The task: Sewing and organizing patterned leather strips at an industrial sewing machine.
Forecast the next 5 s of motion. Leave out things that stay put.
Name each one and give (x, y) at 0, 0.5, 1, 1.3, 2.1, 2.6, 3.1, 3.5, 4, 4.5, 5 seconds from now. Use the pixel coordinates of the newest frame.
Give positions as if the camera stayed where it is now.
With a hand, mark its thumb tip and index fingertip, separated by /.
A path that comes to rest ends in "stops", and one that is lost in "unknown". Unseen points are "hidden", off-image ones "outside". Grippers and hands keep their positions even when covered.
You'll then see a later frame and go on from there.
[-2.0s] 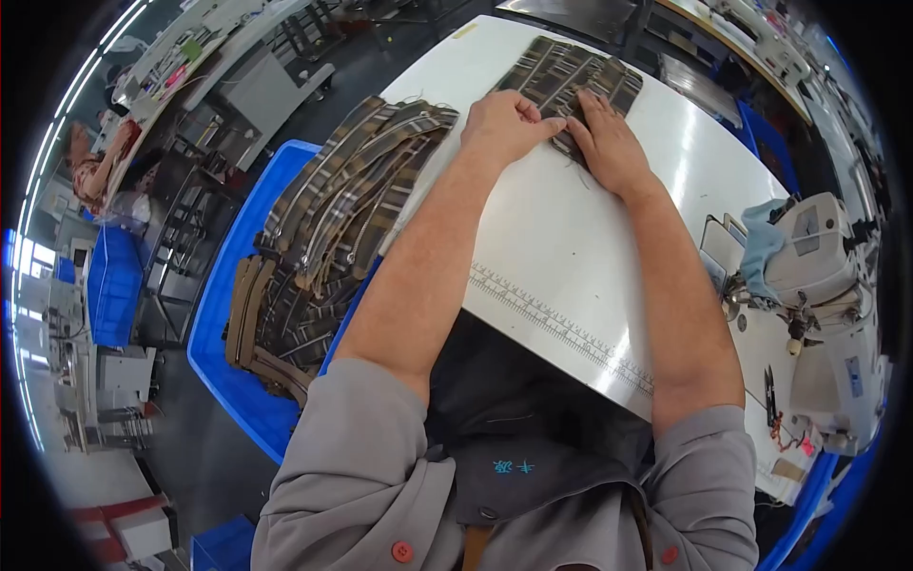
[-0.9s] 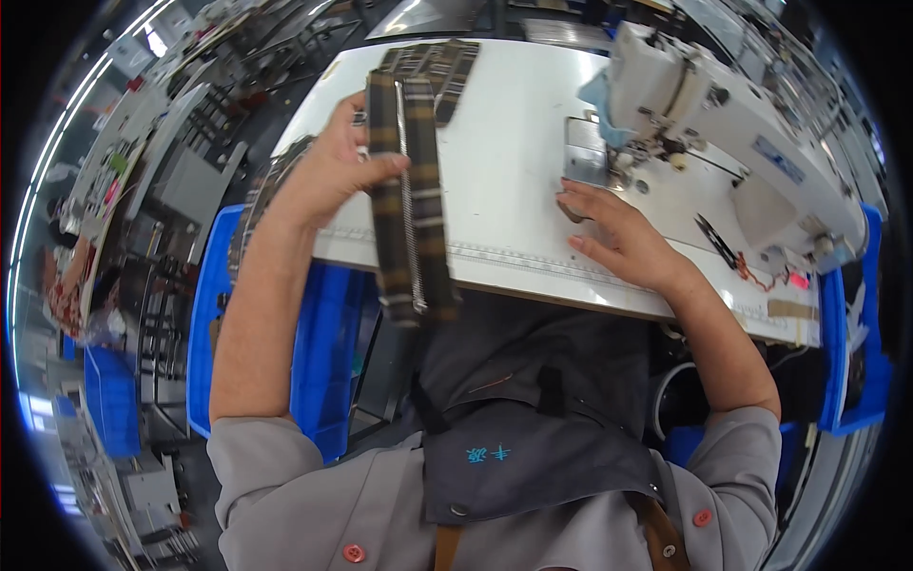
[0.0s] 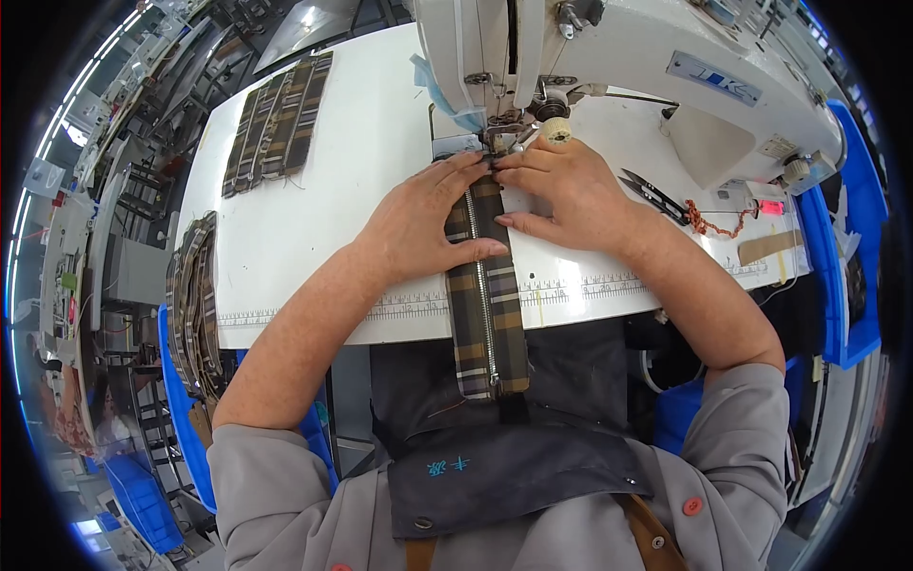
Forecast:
brown plaid zipper strip: (484, 281) (486, 281) (487, 278) (484, 255) (460, 146) (448, 115) (424, 114) (327, 192) (434, 300) (479, 280) (479, 278)
left hand: (498, 251)/(480, 167) (495, 257)/(478, 165) (495, 248)/(484, 165) (493, 245)/(483, 165) (488, 210)/(482, 167) (477, 188)/(476, 152) (466, 180)/(452, 140) (345, 273)/(335, 233) (432, 271)/(422, 221) (486, 253)/(478, 180) (492, 248)/(484, 162)

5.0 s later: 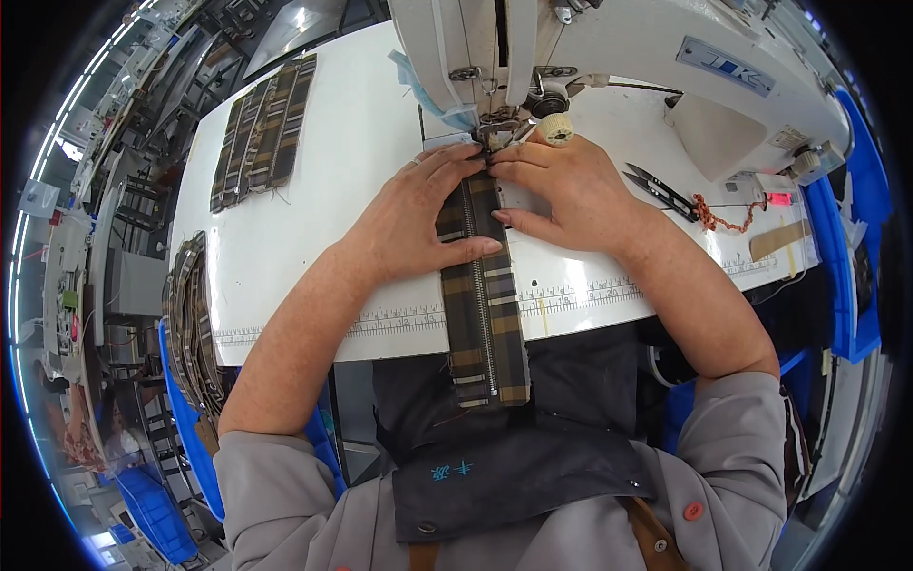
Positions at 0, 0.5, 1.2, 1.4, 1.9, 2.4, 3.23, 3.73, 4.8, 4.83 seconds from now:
brown plaid zipper strip: (478, 284) (484, 279) (466, 205) (461, 173) (439, 117) (421, 103) (365, 234) (283, 219) (298, 230) (298, 230)
left hand: (490, 252)/(478, 161) (483, 249)/(475, 161) (491, 245)/(484, 187) (485, 240)/(484, 184) (474, 212)/(483, 179) (470, 177)/(458, 134) (347, 336)/(351, 317) (207, 269)/(225, 241) (205, 257)/(229, 224) (205, 257)/(229, 224)
right hand: (506, 215)/(504, 175) (505, 217)/(503, 176) (506, 216)/(501, 174) (505, 214)/(501, 173) (509, 211)/(504, 171) (508, 206)/(506, 169) (512, 196)/(500, 167) (522, 196)/(507, 166) stops

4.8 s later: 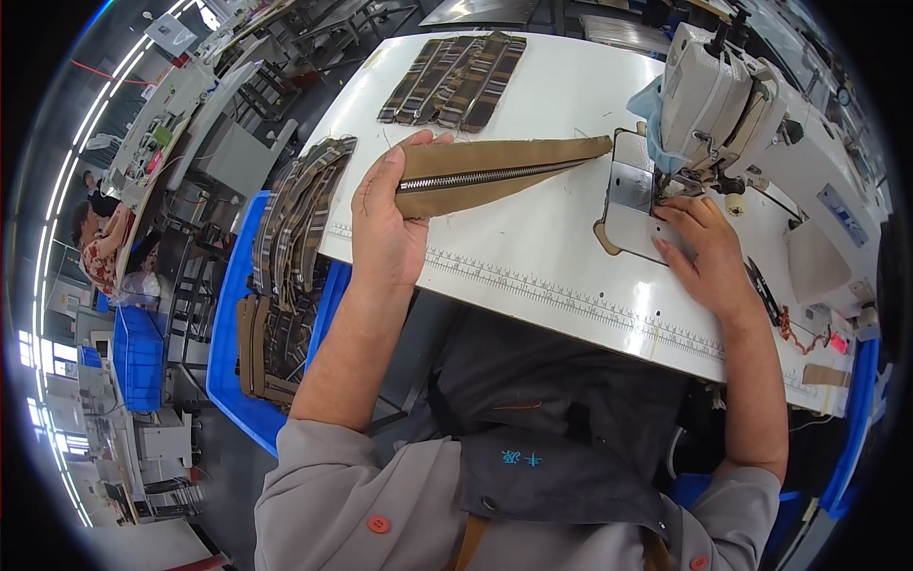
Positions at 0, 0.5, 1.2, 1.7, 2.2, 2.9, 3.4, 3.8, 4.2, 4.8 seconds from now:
brown plaid zipper strip: (492, 174) (499, 181) (495, 179) (499, 179) (589, 295) (578, 300) (586, 306) (606, 318) (647, 322) (610, 295)
left hand: (394, 147)/(425, 134) (397, 151)/(431, 136) (389, 165)/(417, 144) (383, 164)/(421, 143) (544, 390)/(552, 359) (537, 382)/(539, 368) (534, 398)/(536, 379) (558, 397)/(570, 338) (664, 273)/(662, 226) (671, 258)/(673, 231)

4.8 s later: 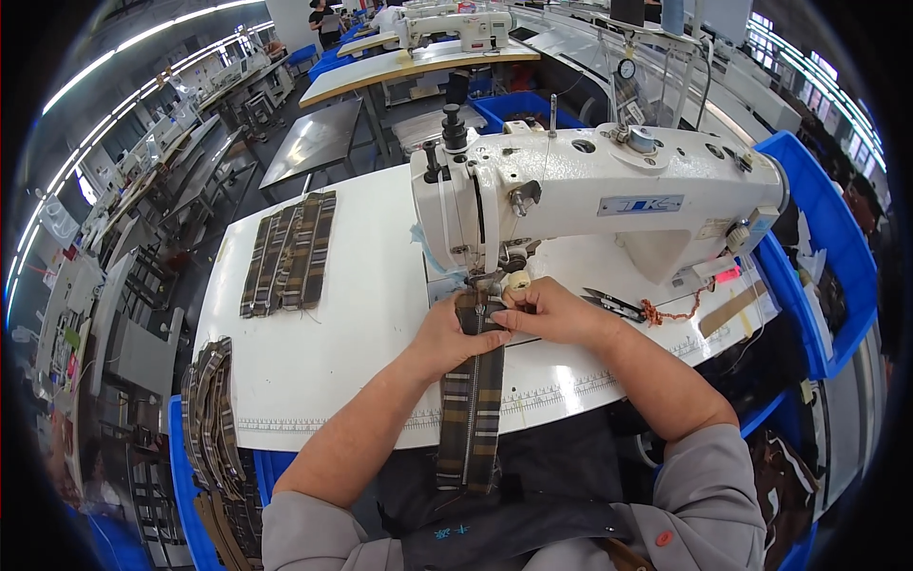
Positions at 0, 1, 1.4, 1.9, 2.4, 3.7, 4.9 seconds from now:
brown plaid zipper strip: (472, 390) (467, 400) (475, 387) (476, 388) (485, 377) (340, 246) (331, 240)
left hand: (508, 335)/(503, 309) (504, 352)/(489, 310) (501, 330)/(479, 295) (507, 334)/(488, 300) (513, 350)/(507, 302) (359, 298)/(337, 262) (342, 284)/(325, 255)
right hand: (495, 320)/(519, 325) (513, 311)/(515, 305) (495, 303)/(502, 311) (501, 296)/(510, 317) (503, 295)/(513, 304) (496, 319)/(505, 316) (498, 313)/(506, 311)

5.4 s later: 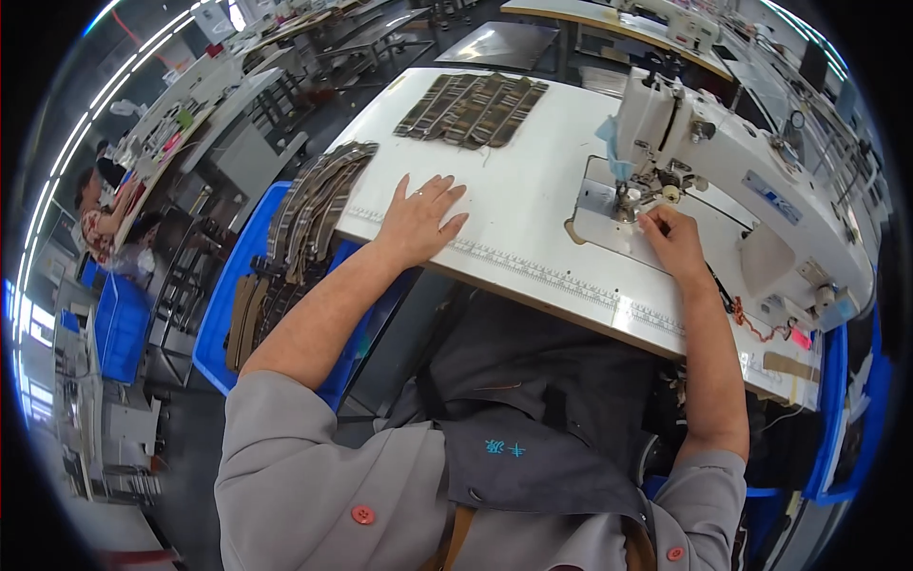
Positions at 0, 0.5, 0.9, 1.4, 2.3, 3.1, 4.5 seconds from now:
brown and purple plaid zipper strip: hidden hidden hidden hidden (334, 177) (363, 119) (570, 285)
left hand: (457, 216)/(454, 187) (294, 214)/(259, 214) (329, 193)/(296, 185) (343, 207)/(307, 172) (339, 174)/(311, 157) (360, 118)/(362, 110) (585, 256)/(597, 209)
right hand: (639, 218)/(645, 226) (632, 217)/(641, 226) (640, 226)/(648, 232) (631, 235)/(639, 239) (621, 234)/(631, 241) (626, 235)/(637, 241) (610, 247)/(613, 228)

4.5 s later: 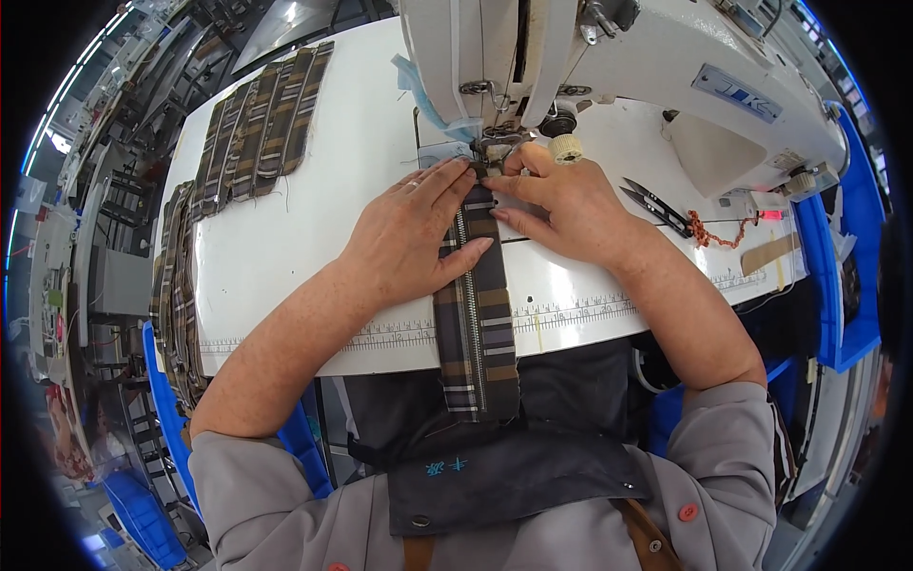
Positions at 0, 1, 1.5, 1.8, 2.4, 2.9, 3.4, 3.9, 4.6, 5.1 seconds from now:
brown and purple plaid zipper strip: (472, 293) (475, 291) (469, 242) (460, 201) (441, 142) (418, 116) (365, 241) (455, 308) (474, 293) (475, 294)
left hand: (476, 244)/(464, 173) (482, 264)/(470, 176) (490, 263)/(468, 177) (487, 262)/(467, 178) (471, 221)/(469, 174) (463, 185)/(456, 141) (333, 279)/(329, 261) (469, 315)/(449, 294) (495, 262)/(467, 172) (495, 261)/(471, 172)

